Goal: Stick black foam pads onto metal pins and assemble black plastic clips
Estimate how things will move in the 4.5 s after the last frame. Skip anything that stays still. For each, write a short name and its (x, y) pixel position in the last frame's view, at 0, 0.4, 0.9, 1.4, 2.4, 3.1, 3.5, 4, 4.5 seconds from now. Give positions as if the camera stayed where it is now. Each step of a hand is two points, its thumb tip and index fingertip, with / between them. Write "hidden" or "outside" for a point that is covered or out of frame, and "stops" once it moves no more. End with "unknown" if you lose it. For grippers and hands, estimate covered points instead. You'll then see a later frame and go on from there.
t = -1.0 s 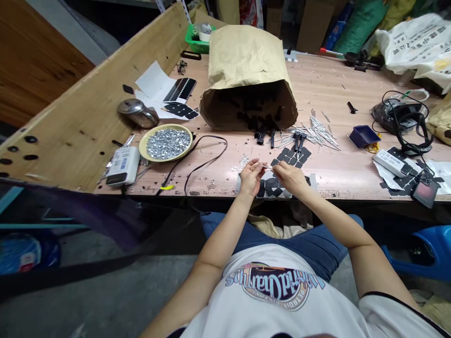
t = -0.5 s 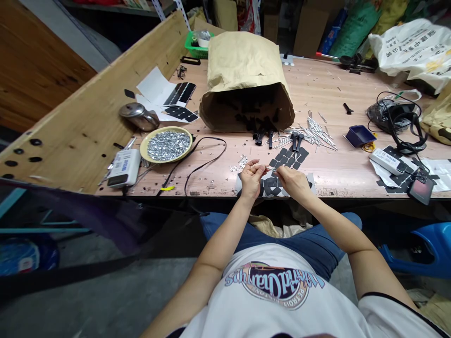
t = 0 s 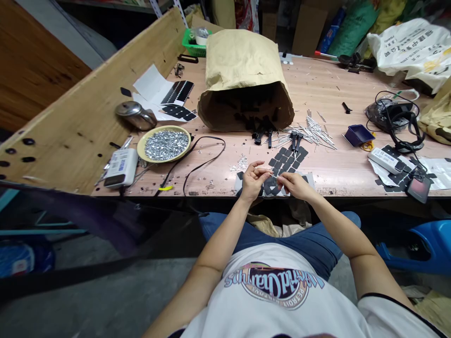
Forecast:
thin silver metal pin: (275, 176) (303, 181) (293, 187) (288, 184) (289, 188) (288, 191) (296, 190) (308, 182) (300, 178)
left hand: (270, 172)/(263, 163) (279, 181)/(277, 164) (278, 176)/(277, 170) (287, 180)/(285, 181) (289, 186)/(286, 187) (287, 186)/(287, 186) (279, 177)/(279, 174) (228, 161)/(230, 161) (239, 147)/(239, 146)
right hand: (275, 177)/(278, 186) (300, 182)/(299, 189) (298, 188)/(296, 193) (293, 188)/(289, 188) (289, 190)/(290, 197) (292, 198)/(286, 198) (303, 194)/(297, 191) (309, 187)/(304, 184) (303, 184)/(298, 182)

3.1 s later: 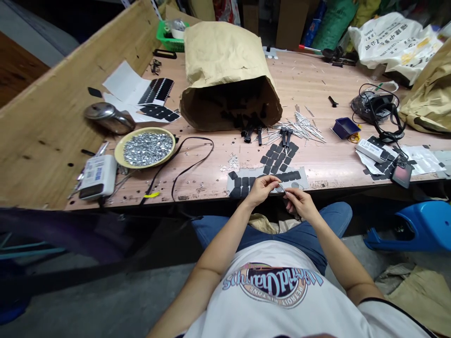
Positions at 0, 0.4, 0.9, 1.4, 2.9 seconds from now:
thin silver metal pin: (281, 187) (290, 185) (301, 176) (292, 173) (271, 176)
left hand: (281, 182)/(280, 182) (272, 174)/(271, 171) (218, 161)/(220, 161) (228, 146)/(229, 145) (266, 171)/(260, 167)
right hand: (286, 193)/(280, 193) (297, 189)/(291, 186) (301, 181)/(297, 178) (296, 179)/(291, 177) (276, 183)/(270, 179)

